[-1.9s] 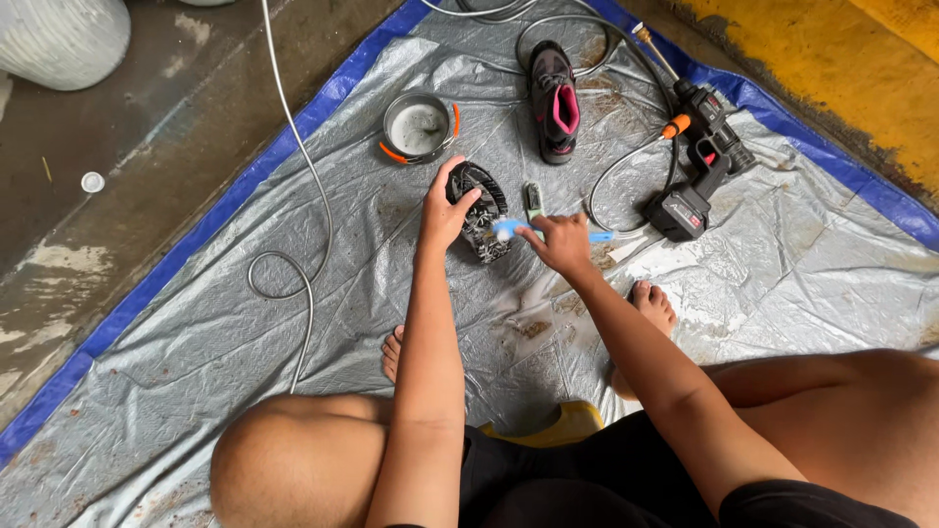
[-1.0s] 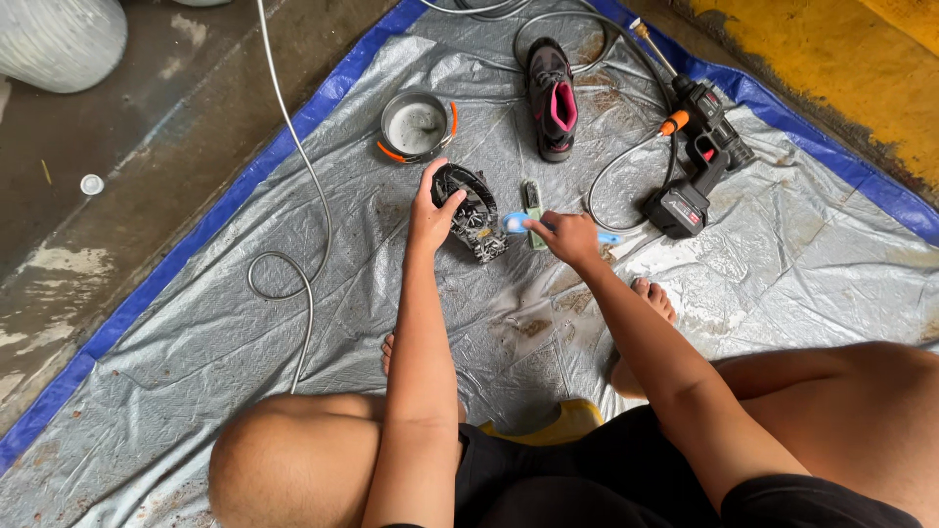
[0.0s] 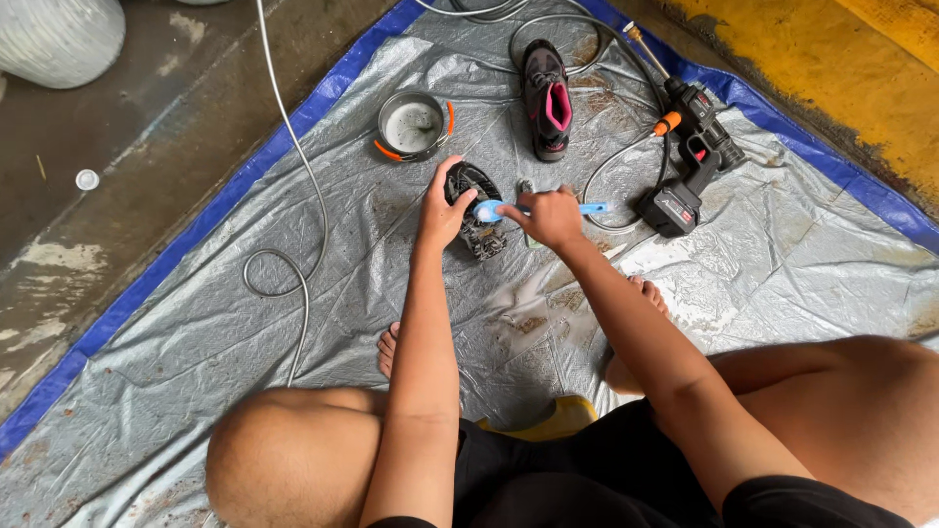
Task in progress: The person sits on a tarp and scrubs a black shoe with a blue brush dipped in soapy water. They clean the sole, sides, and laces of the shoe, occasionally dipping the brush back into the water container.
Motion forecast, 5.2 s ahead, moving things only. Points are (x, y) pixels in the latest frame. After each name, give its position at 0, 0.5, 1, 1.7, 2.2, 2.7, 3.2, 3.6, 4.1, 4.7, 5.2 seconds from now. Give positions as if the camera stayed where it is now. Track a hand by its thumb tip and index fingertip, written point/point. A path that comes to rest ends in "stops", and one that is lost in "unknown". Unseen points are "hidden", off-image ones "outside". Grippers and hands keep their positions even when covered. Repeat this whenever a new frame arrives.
blue scrub brush: (541, 210) (540, 212) (557, 211) (538, 204) (546, 188) (542, 193) (529, 211) (514, 233) (535, 213) (566, 193) (570, 195)
left hand: (476, 189)/(460, 153) (481, 187)/(466, 152) (475, 186)/(459, 152) (462, 177)/(457, 155) (477, 177)/(473, 154) (475, 176)/(472, 152) (470, 173)/(467, 150) (476, 178)/(473, 154) (472, 175)/(470, 152) (471, 178)/(469, 154) (462, 177)/(458, 153)
right hand: (499, 210)/(521, 212) (504, 208)/(523, 209) (518, 203)/(537, 211) (493, 208)/(518, 208) (501, 207)/(526, 196) (497, 209)/(523, 198) (486, 224)/(508, 214) (477, 248)/(496, 236) (494, 227)/(514, 217) (520, 199)/(548, 195) (524, 192)/(550, 196)

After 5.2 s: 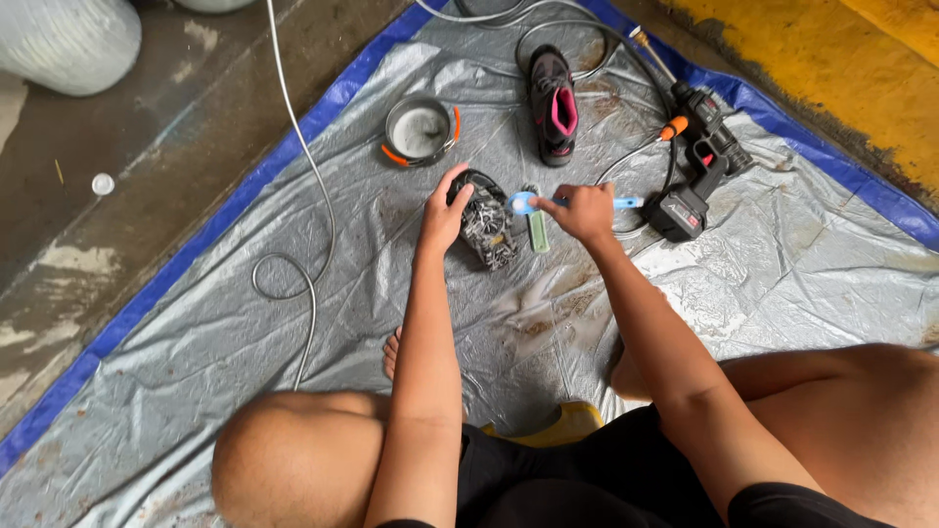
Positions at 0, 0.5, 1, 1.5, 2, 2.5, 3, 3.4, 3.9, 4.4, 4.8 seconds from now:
black shoe with pink lining: (484, 219) (492, 224) (494, 222) (469, 232) (478, 232) (484, 232) (485, 219) (499, 224) (493, 225) stops
blue scrub brush: (577, 204) (554, 208) (560, 208) (535, 210) (485, 144) (477, 146) (517, 159) (535, 188) (535, 203) (521, 205) (525, 209)
left hand: (469, 185)/(466, 163) (485, 190)/(485, 167) (481, 188)/(480, 166) (440, 197)/(430, 179) (433, 199)/(436, 185) (440, 199)/(442, 183) (466, 194)/(441, 167) (493, 201)/(465, 167) (488, 209)/(460, 169) (486, 212)/(459, 170) (481, 215)/(454, 175)
right hand: (531, 201)/(557, 205) (508, 206)/(532, 209) (513, 206)/(538, 209) (521, 206)/(513, 188) (462, 147)/(461, 146) (460, 151)/(458, 146) (492, 155)/(487, 146) (512, 184)/(488, 170) (516, 201)/(493, 188) (505, 208)/(474, 204) (512, 215)/(478, 208)

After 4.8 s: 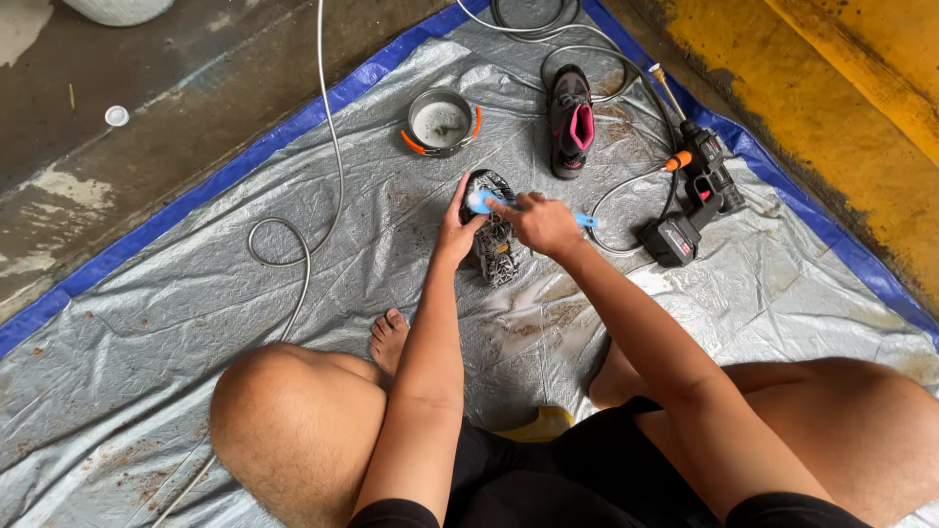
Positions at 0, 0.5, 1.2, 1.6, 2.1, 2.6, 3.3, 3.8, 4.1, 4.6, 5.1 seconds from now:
black shoe with pink lining: (493, 229) (494, 231) (494, 235) (485, 234) (496, 235) (502, 241) (499, 240) (502, 246) (494, 229) stops
blue scrub brush: (531, 211) (540, 205) (529, 209) (574, 179) (567, 197) (554, 201) (579, 183) (557, 187) (588, 180) (567, 202) (582, 169)
left hand: (486, 212)/(466, 169) (484, 213)/(462, 171) (483, 187)/(472, 181) (468, 191)/(465, 185) (486, 199)/(489, 171) (503, 213)/(500, 173) (502, 220)/(500, 179) (506, 218)/(503, 179) (499, 224)/(502, 179) (501, 214)/(494, 185) (509, 212)/(497, 188)
right hand: (518, 215)/(485, 203) (521, 201)/(498, 193) (479, 225)/(505, 220) (530, 179)/(557, 179) (524, 191)/(545, 197) (507, 198)/(525, 197) (529, 185)/(559, 186) (507, 196)/(538, 192) (536, 167)/(564, 186) (521, 187)/(544, 207) (522, 179)/(557, 185)

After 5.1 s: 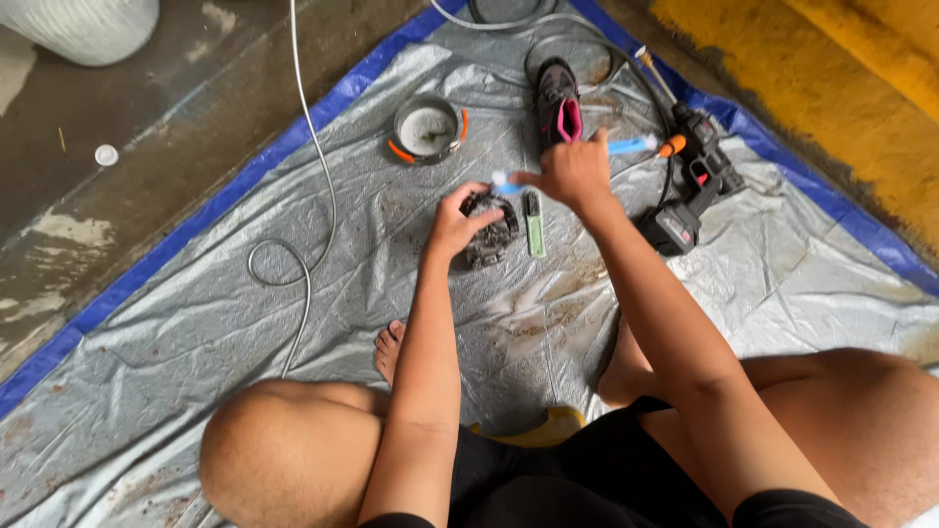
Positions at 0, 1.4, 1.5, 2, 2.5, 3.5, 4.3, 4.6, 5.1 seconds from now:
black shoe with pink lining: (490, 230) (493, 229) (494, 230) (492, 230) (493, 230) (486, 228) (485, 241) (487, 246) (475, 244)
blue scrub brush: (572, 163) (567, 179) (553, 180) (564, 178) (565, 169) (559, 193) (507, 173) (507, 168) (496, 198)
left hand: (503, 212)/(489, 189) (515, 218)/(504, 192) (513, 215)/(501, 194) (507, 212)/(494, 191) (505, 208)/(494, 185) (500, 216)/(486, 192) (461, 199)/(471, 190) (463, 201)/(474, 193) (463, 187)/(470, 187)
right hand: (512, 178)/(549, 180) (510, 182)/(549, 190) (497, 185)/(532, 192) (506, 184)/(545, 186) (508, 184)/(547, 178) (521, 185)/(542, 196) (462, 216)/(489, 192) (462, 214)/(492, 186) (455, 240)/(479, 216)

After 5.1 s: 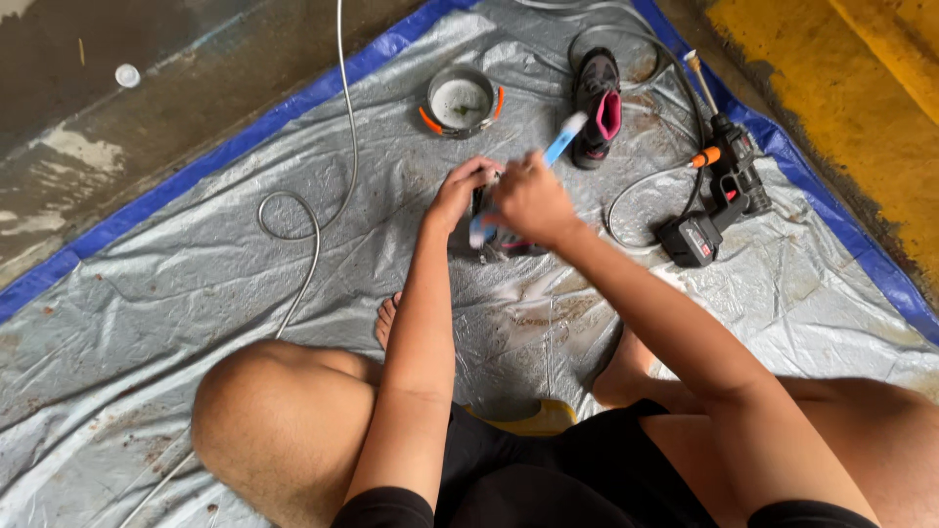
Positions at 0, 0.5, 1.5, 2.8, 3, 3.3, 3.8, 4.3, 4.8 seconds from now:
blue scrub brush: (527, 182) (513, 204) (555, 150) (555, 156) (557, 158) (572, 161) (555, 164) (562, 169) (553, 180)
right hand: (478, 219)/(506, 198) (472, 231)/(495, 214) (505, 181)/(536, 160) (504, 180)/(537, 161) (511, 169)/(546, 159) (534, 150)/(553, 162) (502, 179)/(538, 170) (516, 179)/(547, 172) (518, 175)/(540, 180)

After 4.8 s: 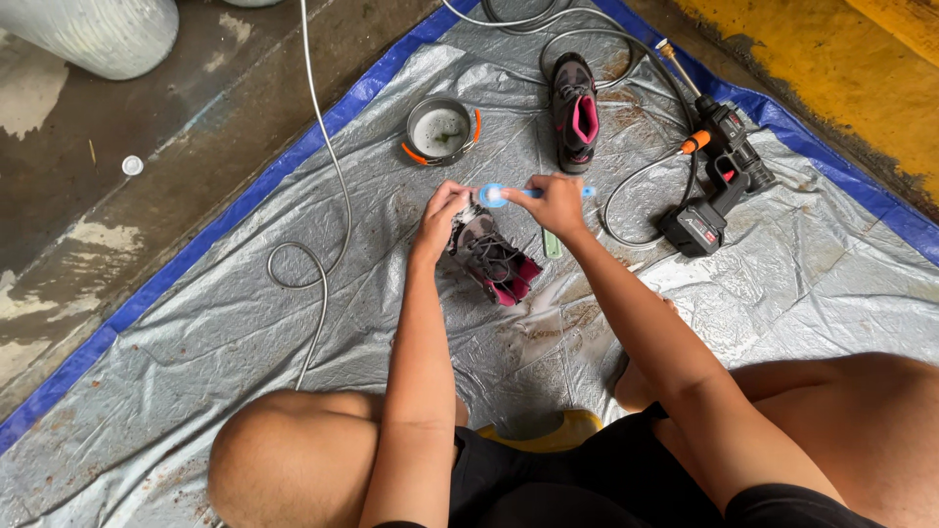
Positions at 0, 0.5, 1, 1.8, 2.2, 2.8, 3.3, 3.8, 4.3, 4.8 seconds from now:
black shoe with pink lining: (490, 255) (482, 252) (475, 254) (460, 256) (459, 260) (457, 264) (455, 263) stops
blue scrub brush: (537, 194) (536, 201) (524, 209) (519, 231) (502, 228) (501, 222) (500, 226) (518, 220) (508, 255) (502, 256)
left hand: (465, 193)/(468, 193) (465, 185)/(477, 183) (453, 187)/(465, 190) (455, 189)/(454, 197) (450, 192)/(447, 202) (445, 196)/(446, 205) (443, 195)/(442, 209) (439, 198)/(446, 183) (448, 202)/(452, 188) (450, 202)/(450, 186)
right hand: (501, 194)/(525, 195) (503, 192)/(524, 202) (499, 194)/(514, 217) (492, 220)/(513, 241) (475, 219)/(495, 236) (474, 208)/(494, 231) (475, 213)/(493, 233) (511, 206)/(508, 224) (487, 245)/(501, 261) (483, 243)/(489, 264)

